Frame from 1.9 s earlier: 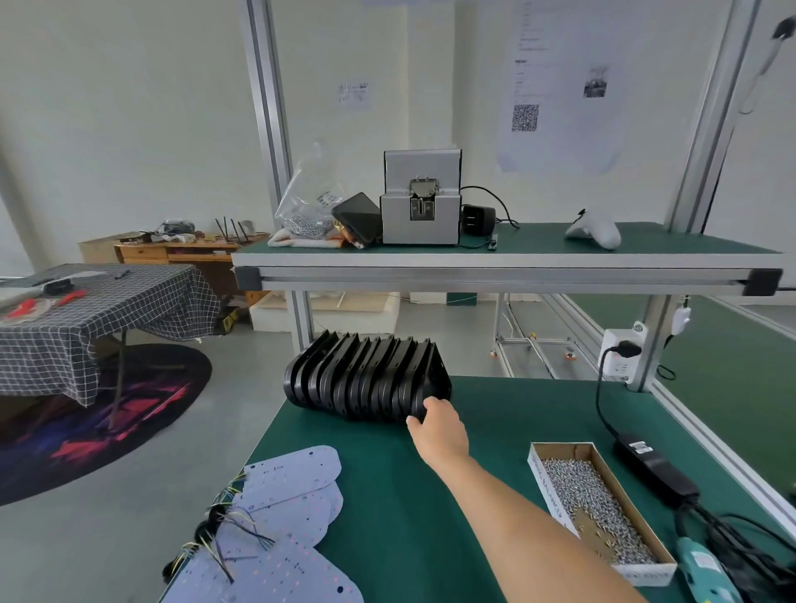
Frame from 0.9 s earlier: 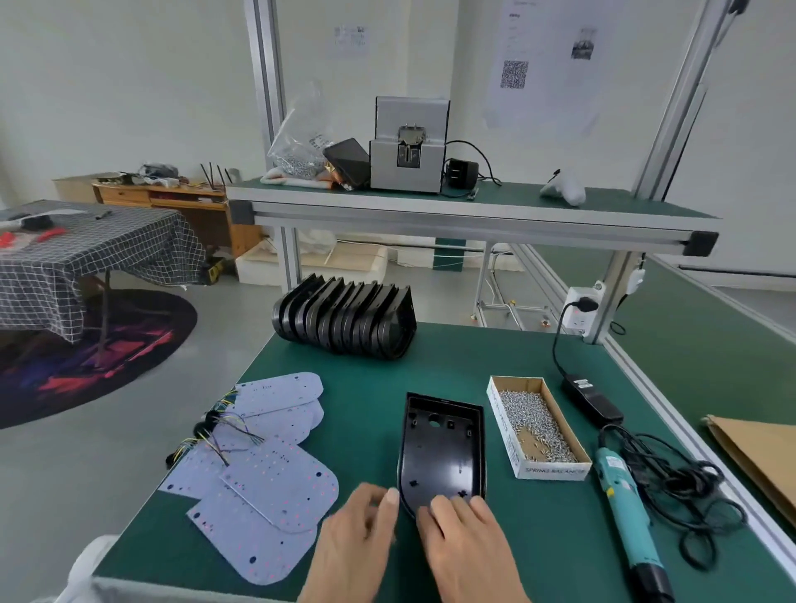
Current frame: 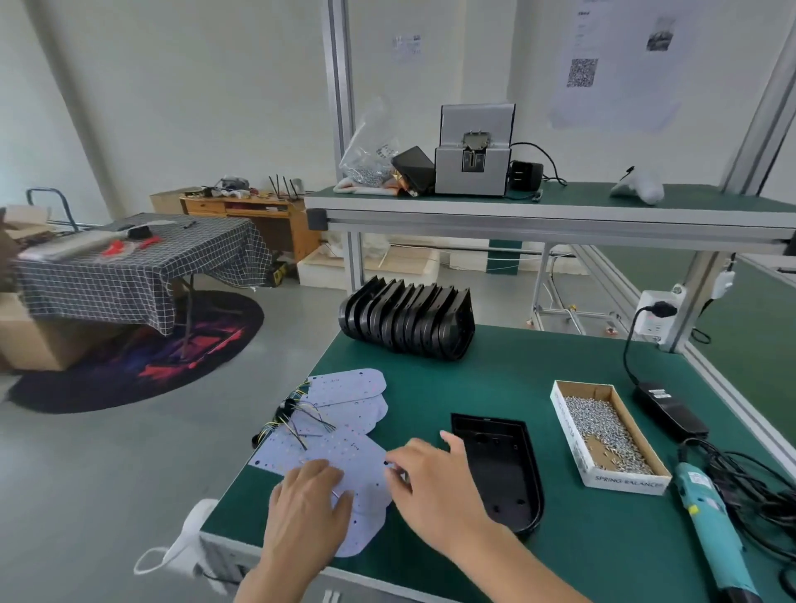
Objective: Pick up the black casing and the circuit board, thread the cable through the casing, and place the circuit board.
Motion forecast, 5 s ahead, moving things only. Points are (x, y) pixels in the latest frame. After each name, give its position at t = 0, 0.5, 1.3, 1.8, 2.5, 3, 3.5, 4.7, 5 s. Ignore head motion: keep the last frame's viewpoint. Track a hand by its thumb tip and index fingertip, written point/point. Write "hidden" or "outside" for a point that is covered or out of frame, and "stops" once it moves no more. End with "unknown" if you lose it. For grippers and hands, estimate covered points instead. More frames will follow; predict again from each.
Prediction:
white LED circuit board with black cable: (354, 463) (355, 476) (361, 461) (349, 432) (349, 406) (370, 436) (384, 443) (394, 464) (395, 465)
left hand: (350, 485)/(345, 469) (319, 490)/(325, 481) (319, 474)/(310, 439) (318, 451)/(305, 410) (272, 387)/(269, 406) (269, 389)/(267, 407) (264, 393)/(270, 411) (193, 372)/(165, 388) (186, 389)/(154, 414)
right hand: (394, 462)/(391, 474) (316, 415)/(318, 426) (332, 402)/(316, 405) (320, 354)/(308, 353) (318, 327)/(308, 323) (342, 351)/(335, 346) (352, 361)/(356, 368) (362, 402)/(360, 403) (365, 404)/(360, 406)

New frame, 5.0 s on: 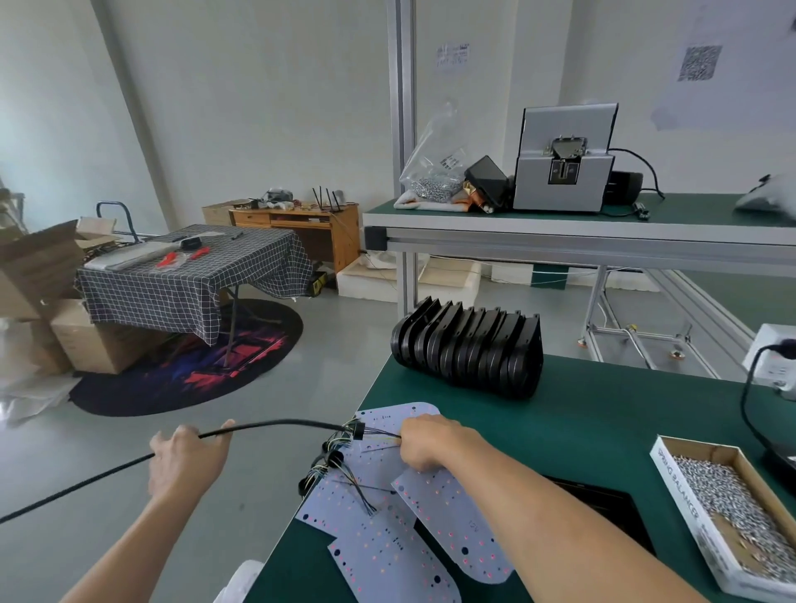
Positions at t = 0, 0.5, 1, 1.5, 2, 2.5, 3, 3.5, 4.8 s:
black plastic casing: (609, 512) (609, 512) (609, 512) (609, 512) (609, 512) (593, 563) (610, 567) (623, 569) (684, 433)
white LED circuit board with black cable: (455, 521) (460, 525) (526, 528) outside outside outside outside outside outside
left hand: (231, 423)/(197, 449) (241, 400)/(228, 436) (254, 354)/(247, 377) (334, 294)/(325, 337) (625, 366)/(631, 421) (586, 553)/(543, 565) (613, 556)/(595, 544) (655, 583)/(629, 503) (598, 567)/(578, 602)
right hand: (426, 451)/(420, 452) (417, 438)/(413, 441) (435, 390)/(434, 419) outside (602, 436)/(609, 457) (637, 457)/(654, 490) (636, 473)/(630, 486) (628, 497)/(619, 512) (768, 453)/(737, 456)

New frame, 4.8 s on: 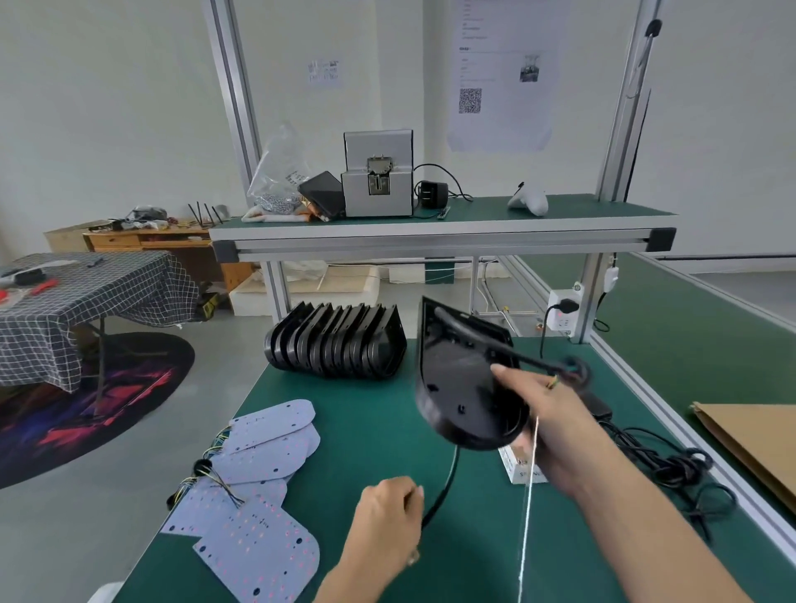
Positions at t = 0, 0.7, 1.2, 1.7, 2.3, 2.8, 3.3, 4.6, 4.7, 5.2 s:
black plastic casing: (469, 374) (468, 380) (453, 439) (440, 454) (437, 460) (435, 464) (432, 461) (428, 450) (427, 449) (458, 472)
white LED circuit board with black cable: (529, 504) (557, 518) (538, 526) (514, 529) (514, 528) (500, 524) (492, 513) (487, 507) (480, 523) (457, 468)
left hand: (418, 488)/(403, 518) (465, 384)/(448, 356) (383, 376)/(433, 390) (411, 395)/(430, 404) (417, 383)/(430, 409) (413, 380)/(407, 428) (407, 376)/(402, 427) (395, 363)/(393, 409) (400, 364)/(397, 413) (412, 379)/(449, 420)
right hand: (487, 372)/(479, 378) (487, 372)/(490, 395) (474, 403)/(486, 422) (447, 414)/(457, 391) (425, 414)/(431, 401) (425, 408)/(435, 415) (431, 408)/(420, 393) (476, 457)/(455, 420) (469, 463)/(458, 436) (468, 408)/(469, 407)

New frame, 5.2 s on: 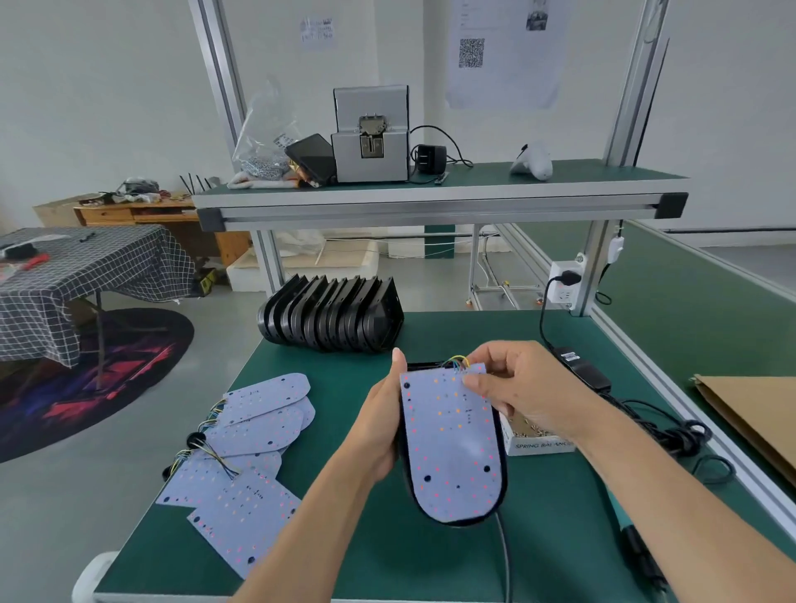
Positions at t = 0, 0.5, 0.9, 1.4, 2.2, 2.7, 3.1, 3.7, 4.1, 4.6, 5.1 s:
black plastic casing: (453, 445) (444, 446) (442, 430) (455, 428) (456, 431) (450, 440) (451, 437) (488, 378) (513, 402) (506, 460) (462, 454)
white LED circuit board with black cable: (451, 441) (440, 445) (439, 430) (455, 429) (455, 432) (448, 441) (450, 439) (491, 349) hidden hidden hidden
left hand: (406, 351)/(445, 393) (397, 350)/(432, 386) (384, 342)/(427, 374) (410, 381)/(435, 404) (435, 388)/(433, 376) (419, 380)/(425, 376) (422, 375)/(428, 371) (450, 409)/(462, 412) (400, 386)/(408, 417) (418, 360)/(426, 390) (456, 369)/(449, 407)
right hand: (463, 380)/(464, 380) (461, 391)/(459, 394) (442, 399)/(477, 335) (482, 369)/(471, 355) (469, 374)/(470, 385) (455, 378)/(473, 405) (458, 381)/(462, 397) (483, 355)/(463, 373) (505, 388)/(465, 384) (468, 441)/(453, 446) (466, 387)/(452, 353)

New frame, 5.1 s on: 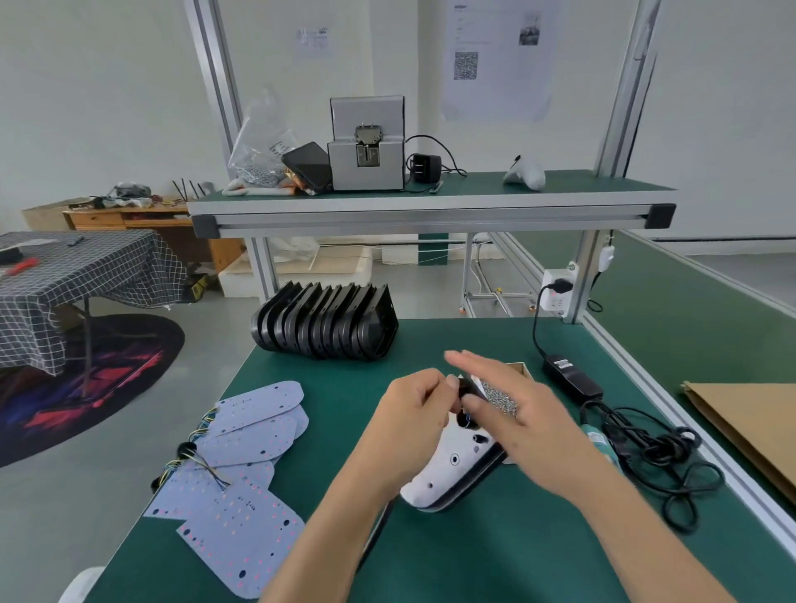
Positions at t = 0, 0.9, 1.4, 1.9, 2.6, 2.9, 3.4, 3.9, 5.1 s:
black plastic casing: (458, 463) (470, 486) (467, 483) (465, 484) (462, 487) (466, 482) (471, 458) (480, 435) (483, 441)
left hand: (451, 377)/(444, 416) (470, 392)/(454, 424) (470, 380)/(459, 419) (471, 381)/(448, 409) (480, 393)/(460, 416) (475, 386)/(463, 421) (429, 332)/(417, 369) (396, 331)/(390, 365) (459, 383)/(456, 370)
right hand: (461, 395)/(447, 361) (479, 430)/(468, 437) (477, 425)/(458, 407) (469, 434)/(459, 424) (470, 442)/(471, 431) (474, 439)/(465, 415) (481, 472)/(474, 402) (475, 416)/(484, 354) (501, 365)/(469, 328)

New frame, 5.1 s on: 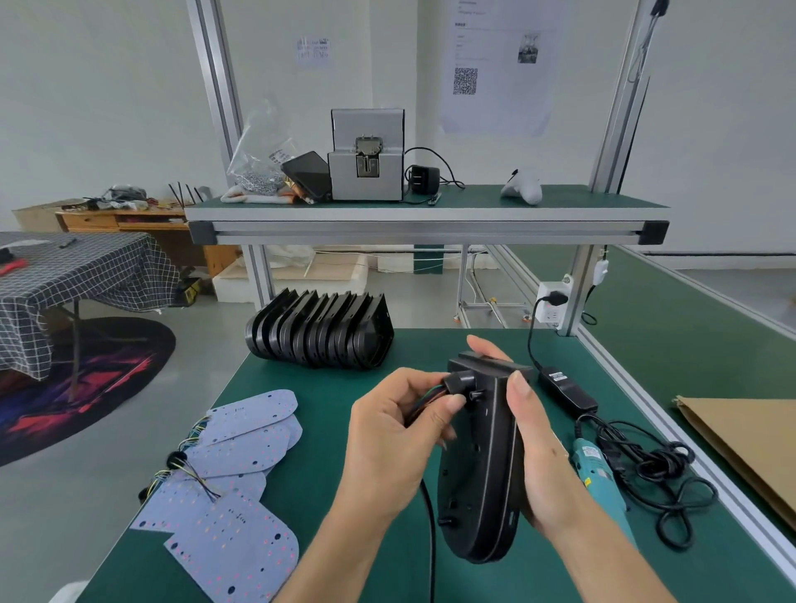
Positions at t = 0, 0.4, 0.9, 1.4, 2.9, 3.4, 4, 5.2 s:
black plastic casing: (481, 458) (486, 463) (484, 469) (484, 469) (501, 478) (508, 482) (508, 480) (436, 449)
left hand: (457, 397)/(455, 384) (455, 409)/(466, 393) (457, 399)/(470, 371) (453, 412)/(457, 382) (450, 423)/(458, 438) (467, 434)/(472, 424) (468, 429)/(475, 407) (427, 416)/(431, 419)
right hand: (501, 381)/(467, 342) (488, 402)/(468, 349) (491, 402)/(470, 350) (499, 397)/(466, 348) (502, 417)/(466, 364) (502, 422)/(474, 374) (503, 418)/(476, 369) (458, 442)/(457, 446)

